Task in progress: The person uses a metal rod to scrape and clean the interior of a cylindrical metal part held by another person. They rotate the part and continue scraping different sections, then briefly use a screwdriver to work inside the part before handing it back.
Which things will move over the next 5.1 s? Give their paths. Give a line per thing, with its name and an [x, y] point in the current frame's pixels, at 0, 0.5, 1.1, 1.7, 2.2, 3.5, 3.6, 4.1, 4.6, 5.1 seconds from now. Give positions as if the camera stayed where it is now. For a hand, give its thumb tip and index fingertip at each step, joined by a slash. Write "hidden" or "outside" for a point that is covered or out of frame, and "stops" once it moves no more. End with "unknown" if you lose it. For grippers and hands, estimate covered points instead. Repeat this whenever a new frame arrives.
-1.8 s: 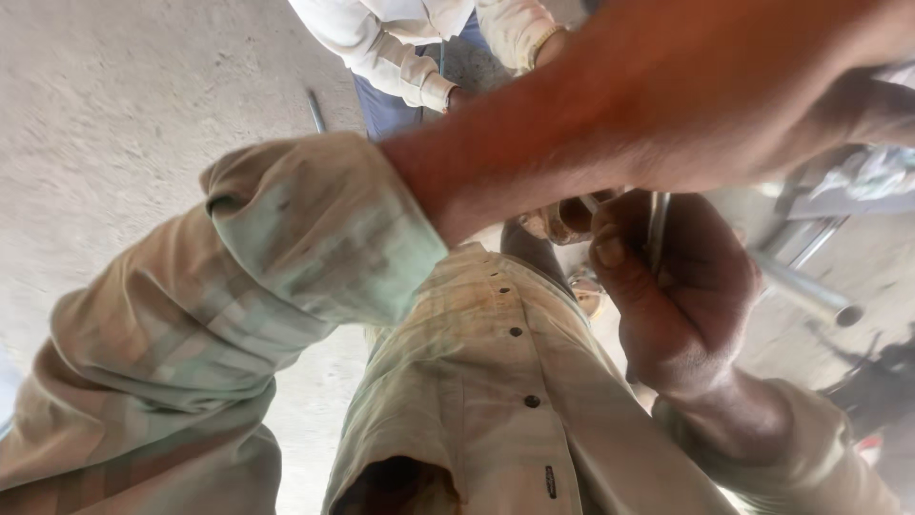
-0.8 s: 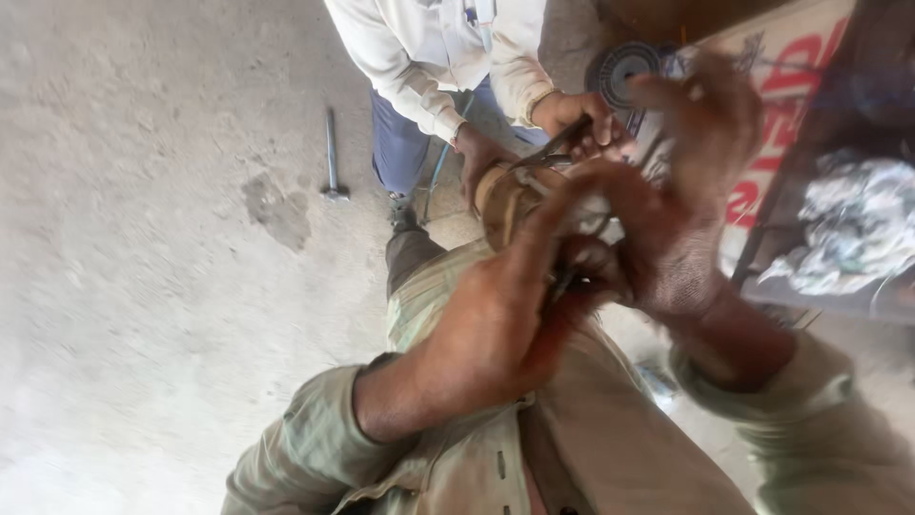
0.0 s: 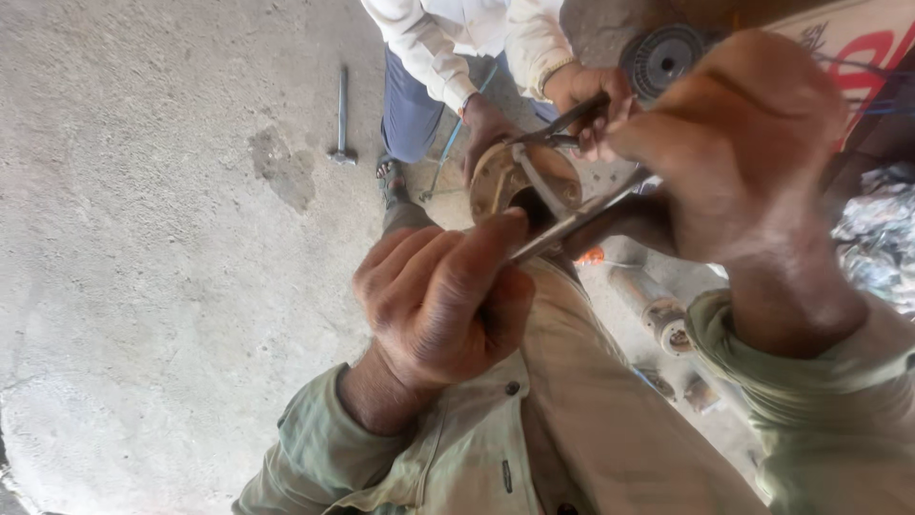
metal T-handle socket wrench: [579, 220] [571, 243] [545, 254] [543, 259] [582, 231] [774, 283] [782, 292] [804, 331] [791, 340] [788, 331]
rusty cylindrical pump body: [525, 193] [525, 193] [525, 193] [525, 193] [525, 193] [547, 224] [552, 236] [515, 193] [550, 238] [535, 189]
left hand: [509, 252]/[504, 201] [472, 207]/[474, 161] [512, 174]/[531, 122] [535, 162]/[544, 123] [547, 134]/[568, 129] [578, 197]/[565, 190] [582, 210]/[569, 202] [513, 127]/[498, 133] [555, 269]/[560, 219] [526, 214]/[550, 146]
right hand: [582, 222]/[621, 122] [565, 268]/[684, 211] [519, 275]/[620, 295] [510, 269]/[621, 317] [546, 243]/[635, 247] [802, 309]/[813, 290] [819, 321]/[833, 300] [834, 356]/[850, 331] [819, 371]/[835, 330] [818, 365]/[839, 321]

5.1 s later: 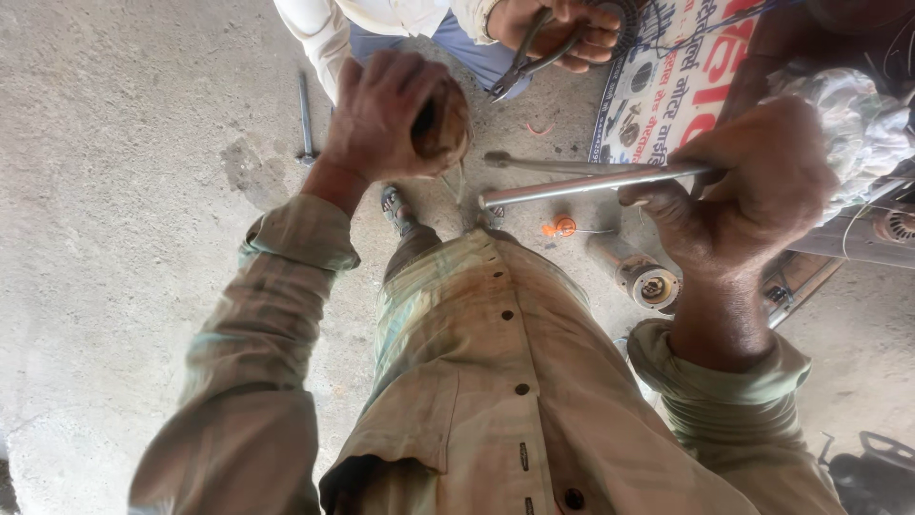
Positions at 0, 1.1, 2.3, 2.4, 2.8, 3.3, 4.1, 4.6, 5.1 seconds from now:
metal T-handle socket wrench: [629, 176] [524, 72] [370, 3] outside [416, 81] [309, 125] [381, 130] [293, 50] [411, 37]
rusty cylindrical pump body: [440, 126] [439, 129] [449, 136] [441, 146] [444, 137] [451, 152] [439, 164] [451, 146] [463, 128]
left hand: [442, 156]/[441, 78] [470, 165]/[396, 80] [426, 84]/[409, 63] [421, 82]/[410, 65] [427, 87]/[414, 75] [434, 92]/[425, 81] [418, 47]/[407, 46] outside/[409, 2] [453, 83]/[452, 65]
right hand: [647, 193]/[677, 163] [534, 83]/[602, 38] [403, 48]/outside [380, 45]/outside outside [404, 44]/[369, 84] [382, 63]/[363, 41] [321, 37]/outside [424, 52]/outside

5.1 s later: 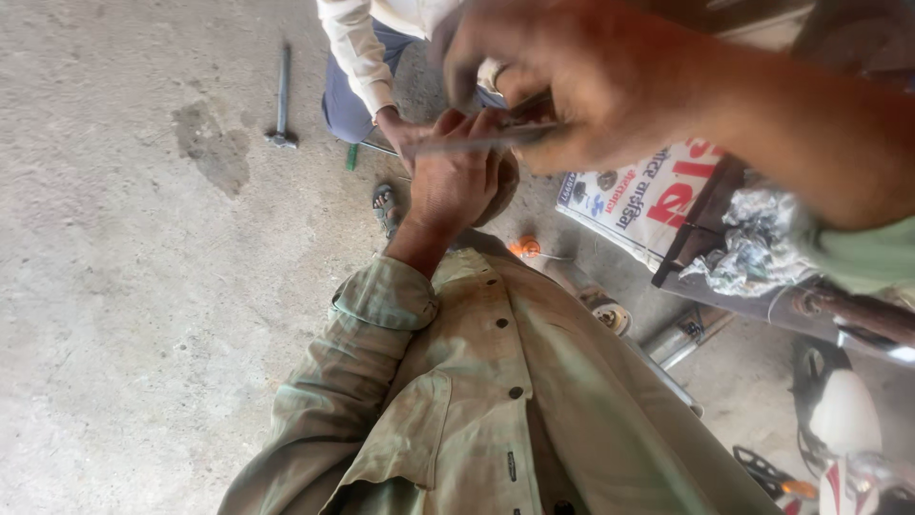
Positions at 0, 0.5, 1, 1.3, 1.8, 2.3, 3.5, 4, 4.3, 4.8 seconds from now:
metal T-handle socket wrench: [515, 137] [563, 153] [619, 171] [586, 209] [523, 194] [541, 187] [539, 250] [529, 248] [531, 250] [513, 211]
rusty cylindrical pump body: [497, 183] [495, 176] [479, 180] [453, 164] [454, 168] [453, 160] [439, 150] [438, 150] [436, 149] [447, 155]
left hand: [494, 140]/[495, 123] [500, 136]/[502, 119] [496, 129]/[501, 103] [518, 142]/[513, 119] [521, 162]/[521, 145] [527, 151]/[524, 135] [514, 186]/[516, 175] [511, 200]/[512, 172] [510, 208]/[513, 186] [513, 183]/[512, 142]

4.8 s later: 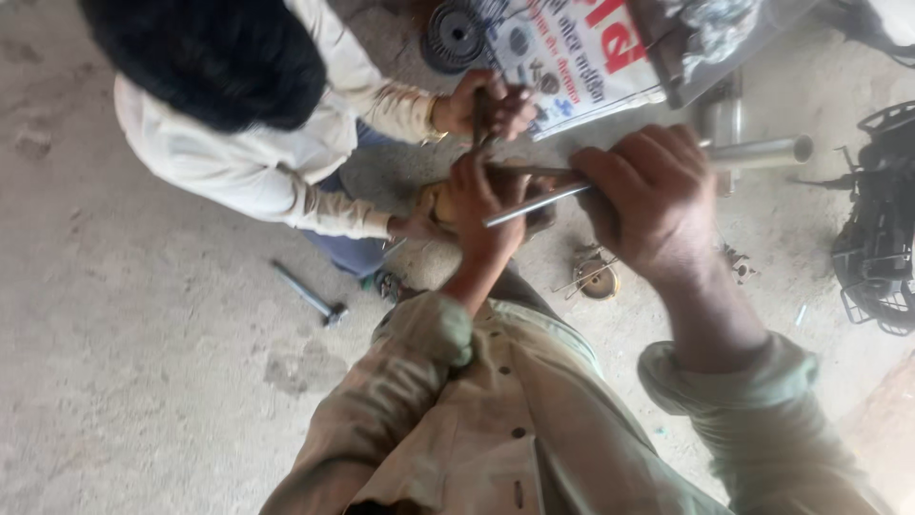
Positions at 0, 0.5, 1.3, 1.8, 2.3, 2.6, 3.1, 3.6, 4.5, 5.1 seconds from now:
metal T-handle socket wrench: [572, 186] [732, 14] [713, 24] stops
rusty cylindrical pump body: [465, 203] [507, 199] [488, 202] [484, 204] [488, 191] [482, 199] [489, 189] [476, 183] [454, 181] [474, 192]
left hand: [522, 168]/[491, 148] [505, 179]/[464, 162] [504, 227]/[444, 228] [516, 244]/[443, 210] [523, 226]/[453, 202] [519, 244]/[453, 222] [511, 254]/[447, 224] [512, 245]/[442, 224] [489, 233]/[420, 217] [499, 249]/[437, 230]
right hand: [556, 171]/[578, 156] outside [652, 40]/[661, 25] [529, 225]/[506, 160] [556, 221]/[516, 158] [545, 229]/[512, 168] [537, 226]/[508, 153] [535, 220]/[499, 150] [510, 213]/[478, 149] [521, 221]/[488, 158]

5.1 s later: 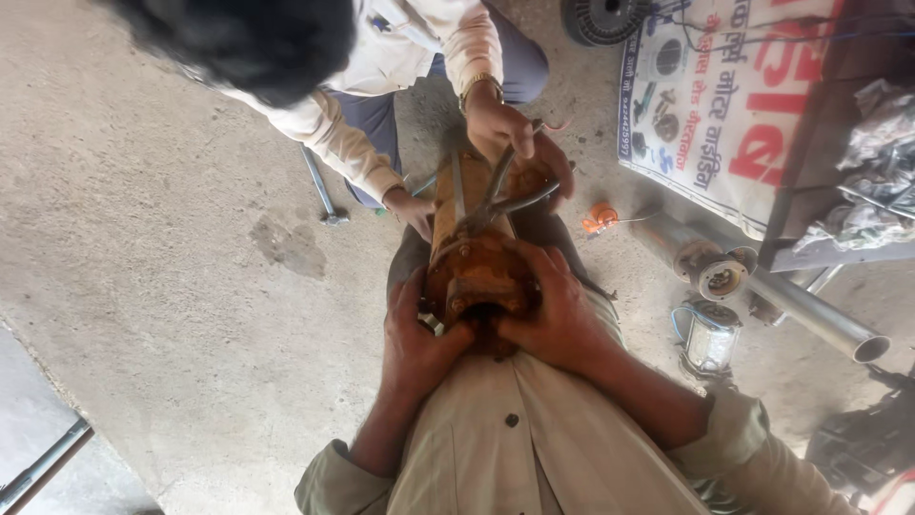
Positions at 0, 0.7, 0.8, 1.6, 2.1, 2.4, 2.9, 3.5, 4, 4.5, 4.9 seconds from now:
rusty cylindrical pump body: [479, 257] [499, 299] [499, 300] [512, 315] [494, 288] [499, 289] [491, 267] [487, 267] [477, 272] [472, 267] [470, 262]
left hand: [467, 328]/[425, 266] [492, 361]/[446, 302] [497, 365]/[450, 308] [521, 397]/[458, 331] [501, 362]/[453, 306] [499, 360]/[452, 302] [491, 322]/[440, 266] [478, 307]/[435, 256] [471, 323]/[410, 266] [460, 321]/[398, 292] [462, 311]/[413, 285]
right hand: [502, 320]/[512, 236] [528, 356]/[533, 277] [528, 359]/[534, 280] [556, 386]/[555, 326] [534, 354]/[536, 277] [536, 350]/[548, 289] [514, 316]/[534, 224] [505, 301]/[535, 221] [518, 269]/[541, 220] [861, 181]/[878, 152] [847, 181]/[861, 166]

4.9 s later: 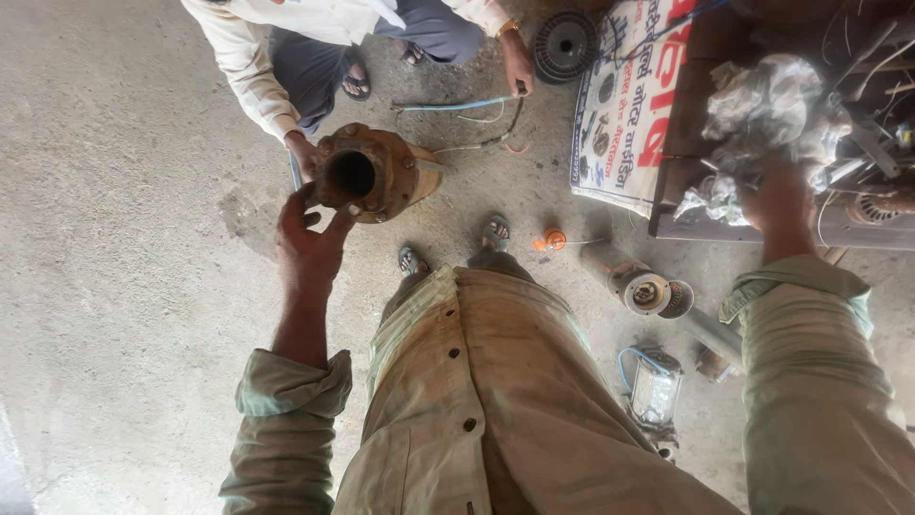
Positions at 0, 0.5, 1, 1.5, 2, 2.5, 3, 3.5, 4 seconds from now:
metal T-handle socket wrench: hidden [754, 161] [845, 143] [398, 325] [262, 312] [230, 293] [278, 271] [272, 275] [243, 303]
rusty cylindrical pump body: [372, 172] [372, 165] [374, 166] [363, 175] [349, 165] [395, 172] [355, 174] [354, 190] [346, 194]
left hand: [354, 211]/[317, 185] [360, 201]/[321, 178] [372, 197]/[322, 169] [325, 214]/[311, 193] [415, 212]/[413, 190] [436, 195]/[439, 134] [442, 223]/[415, 132] [443, 245]/[421, 151] [448, 247]/[410, 155]
right hand: [727, 177]/[738, 166] [754, 165]/[772, 152] [869, 155]/[867, 153] [493, 270]/[498, 245] [391, 213]/[356, 205] [347, 258]/[383, 196] [368, 286]/[429, 219] [367, 259]/[424, 227] [357, 325]/[430, 254]

